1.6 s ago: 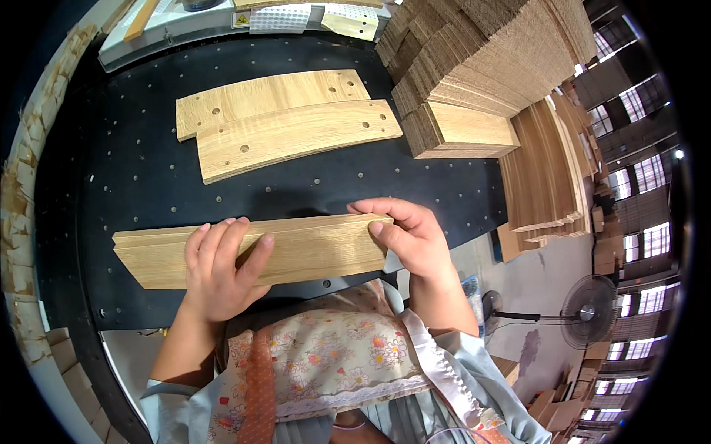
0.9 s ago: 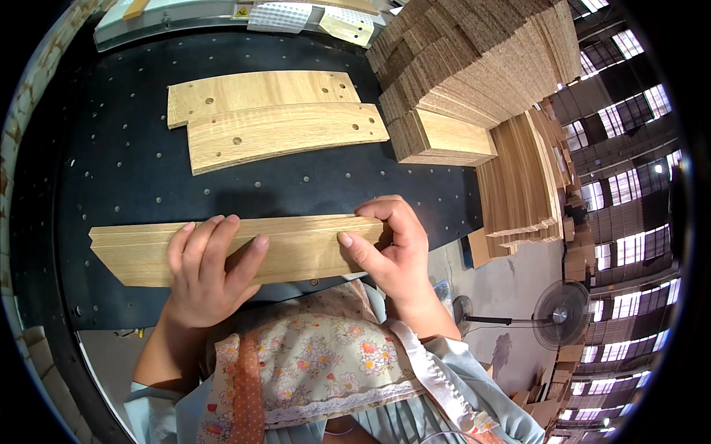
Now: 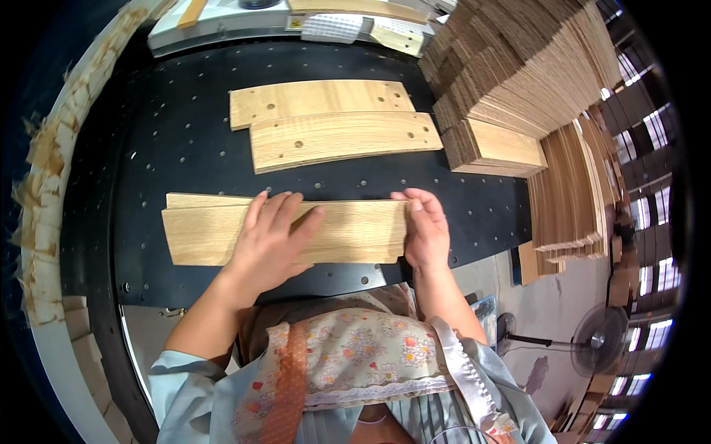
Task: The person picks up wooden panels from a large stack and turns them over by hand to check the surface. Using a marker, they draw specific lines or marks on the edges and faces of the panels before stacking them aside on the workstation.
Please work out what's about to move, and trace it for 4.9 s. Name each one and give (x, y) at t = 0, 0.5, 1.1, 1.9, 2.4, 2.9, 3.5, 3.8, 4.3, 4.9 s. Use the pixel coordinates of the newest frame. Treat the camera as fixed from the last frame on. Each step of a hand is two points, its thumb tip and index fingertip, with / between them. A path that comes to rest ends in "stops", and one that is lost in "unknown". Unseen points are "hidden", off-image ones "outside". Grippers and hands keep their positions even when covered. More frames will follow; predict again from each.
plain oak-veneer panel: (287, 232) (102, 99) (103, 140) (123, 108) (311, 225) (330, 200) (306, 172) (331, 169) (287, 160) (180, 101)
plain oak-veneer panel: (239, 200) (307, 235) (307, 235) (307, 235) (302, 251) (323, 205) (360, 128) (366, 144) (348, 127) (223, 155)
left hand: (307, 263)/(321, 211) (61, 189)/(139, 80) (62, 203)/(149, 95) (71, 200)/(161, 91) (279, 266)/(304, 205) (274, 244)/(295, 176) (224, 89)/(294, 92) (214, 89)/(326, 97) (221, 95)/(284, 98) (174, 162)/(150, 83)
right hand: (416, 201)/(410, 192) (418, 215)/(412, 205) (421, 240)/(414, 235) (421, 225)/(423, 210) (418, 229)/(421, 217) (408, 228)/(412, 216) (398, 209)/(316, 171) (415, 201)/(329, 165) (369, 222)/(326, 160) (338, 231)/(348, 183)

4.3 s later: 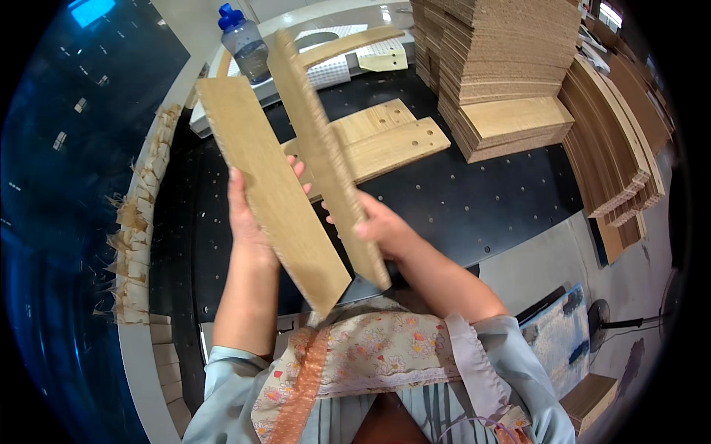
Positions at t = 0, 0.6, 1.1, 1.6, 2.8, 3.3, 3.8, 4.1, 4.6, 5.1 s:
plain oak-veneer panel: (272, 198) (213, 179) (215, 220) (221, 229) (214, 223) stops
plain oak-veneer panel: (324, 161) (260, 204) (232, 225) hidden hidden hidden hidden hidden hidden hidden
short stack of plain wooden panels: (514, 125) (514, 125) (514, 125) (514, 125) (509, 125) (526, 146) (522, 145) (522, 142) (481, 180) (425, 206)
left hand: (230, 167)/(282, 154) (223, 216)/(193, 167) (223, 244)/(219, 199) (218, 261)/(219, 208) (423, 140)/(424, 127) (465, 189)/(470, 166) (454, 171)/(460, 151) (460, 181)/(468, 161) (376, 234)/(393, 211) (384, 236)/(380, 181)
right hand: (357, 228)/(331, 189) (357, 244)/(357, 202) (423, 240)/(421, 223) (421, 233)/(420, 218) (470, 181)/(478, 168) (498, 222)/(506, 189) (495, 210)/(498, 182) (479, 202)/(487, 176) (424, 279)/(429, 239) (371, 311)/(354, 284)

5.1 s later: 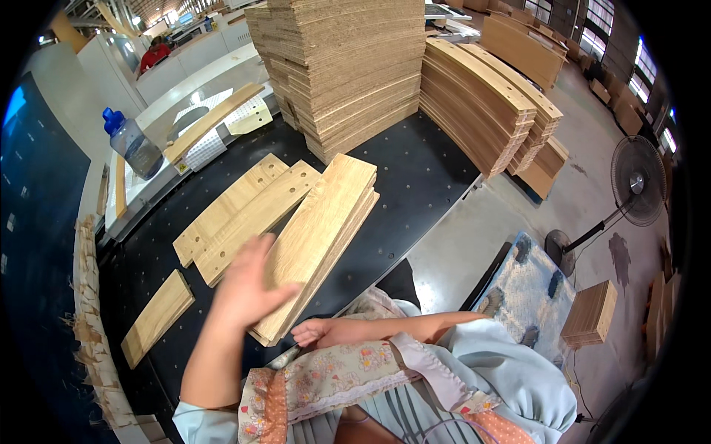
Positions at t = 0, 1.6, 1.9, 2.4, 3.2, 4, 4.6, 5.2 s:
short stack of plain wooden panels: (315, 244) (274, 262) stops
plain oak-veneer panel: hidden (165, 245) (162, 259) (165, 261) (158, 244) (157, 245) (217, 165) (178, 197)
plain oak-veneer panel: hidden (219, 225) (234, 224) (230, 227) (199, 220) (177, 233) (211, 238) (192, 267)
left hand: (289, 285)/(267, 238) (181, 315)/(201, 260) (165, 326)/(196, 259) (164, 323)/(192, 256) (192, 327)/(199, 264) (223, 332)/(192, 267) (224, 292)/(191, 257) (201, 302)/(182, 266)
right hand: (314, 351)/(290, 333) (270, 279)/(221, 235) (287, 262)/(228, 241) (280, 256)/(219, 240) (245, 300)/(211, 231) (226, 323)/(200, 252) (259, 285)/(220, 246) (243, 287)/(226, 234)

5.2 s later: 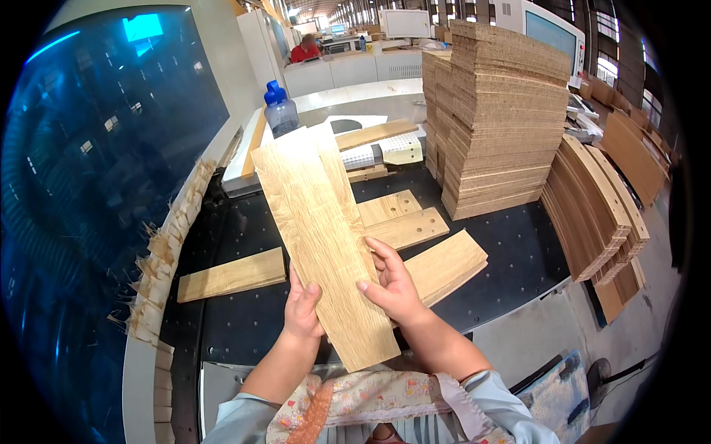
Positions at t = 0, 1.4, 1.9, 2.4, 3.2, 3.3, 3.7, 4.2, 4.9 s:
plain oak-veneer panel: (342, 189) (333, 266) (346, 271) (342, 275) (339, 284) (338, 281) (327, 231) (312, 231) hidden
plain oak-veneer panel: (324, 250) (385, 210) (481, 145) (436, 160) (446, 149) (444, 144) (350, 264) (336, 261) (296, 230)
left hand: (318, 281)/(313, 245) (309, 257)/(319, 240) (322, 258)/(335, 243) (317, 261)/(345, 253) (308, 258)/(342, 252) (304, 258)/(339, 252) (302, 247)/(349, 243) (320, 276)/(332, 238) (295, 264)/(279, 215)
right hand: (360, 286)/(367, 238) (415, 229)/(411, 206) (439, 172)/(441, 160) (442, 170)/(444, 159) (422, 179)/(428, 163) (414, 181)/(420, 164) (385, 226)/(368, 216) (348, 256)/(342, 249) (286, 250)/(289, 237)

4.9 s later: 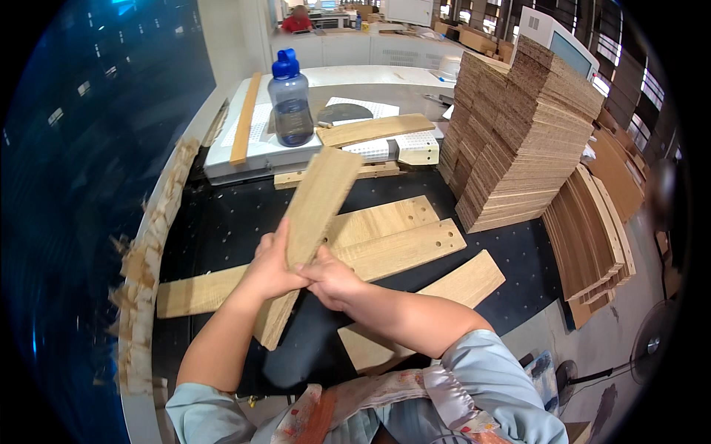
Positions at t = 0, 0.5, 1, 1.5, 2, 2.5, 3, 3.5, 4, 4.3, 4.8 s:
plain oak-veneer panel: (307, 239) (239, 245) (237, 242) (236, 242) (252, 205) (246, 191) (245, 186) stops
pair of wooden panels with drilled holes: (364, 171) (337, 179) (325, 184) (335, 190) (374, 201) stops
left hand: (305, 279)/(284, 218) (237, 287)/(216, 248) (237, 288)/(212, 249) (239, 285)/(216, 246) (238, 237)/(244, 199) (246, 210)/(234, 203) (256, 196)/(238, 195) (259, 187)/(244, 195) (245, 188)/(241, 188) (243, 191)/(240, 190) (242, 185)/(238, 185)
right hand: (297, 265)/(297, 245) (396, 183)/(408, 171) (388, 201)/(388, 179) (388, 201)/(367, 174) (429, 209)/(402, 183) (372, 195)/(379, 187) stops

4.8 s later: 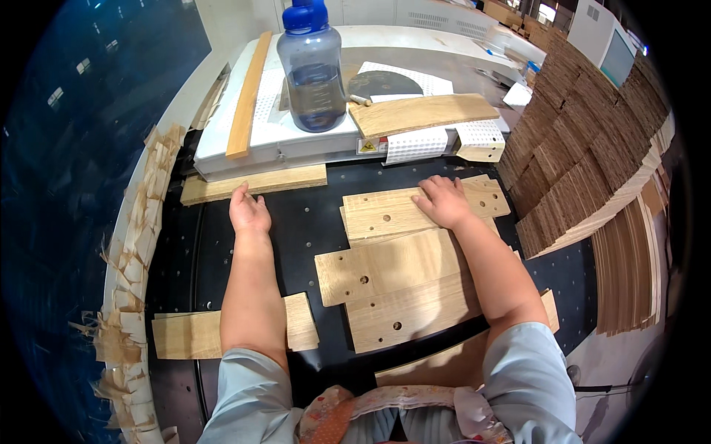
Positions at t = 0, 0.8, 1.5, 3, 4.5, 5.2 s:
plain oak-veneer panel: (253, 183) (258, 181) outside stops
plain oak-veneer panel: hidden hidden hidden (373, 379) (322, 410) (313, 410)
plain oak-veneer panel: hidden hidden hidden (497, 318) (455, 358) (458, 354)
left hand: (244, 181)/(241, 176) (241, 174)/(245, 171) (380, 356)/(394, 312) outside/(417, 375) outside/(369, 391) outside/(368, 402)
right hand: (415, 198)/(422, 186) (423, 199)/(428, 187) (530, 254)/(530, 229) (496, 403)/(432, 360) (461, 435)/(400, 383) (465, 435)/(407, 386)

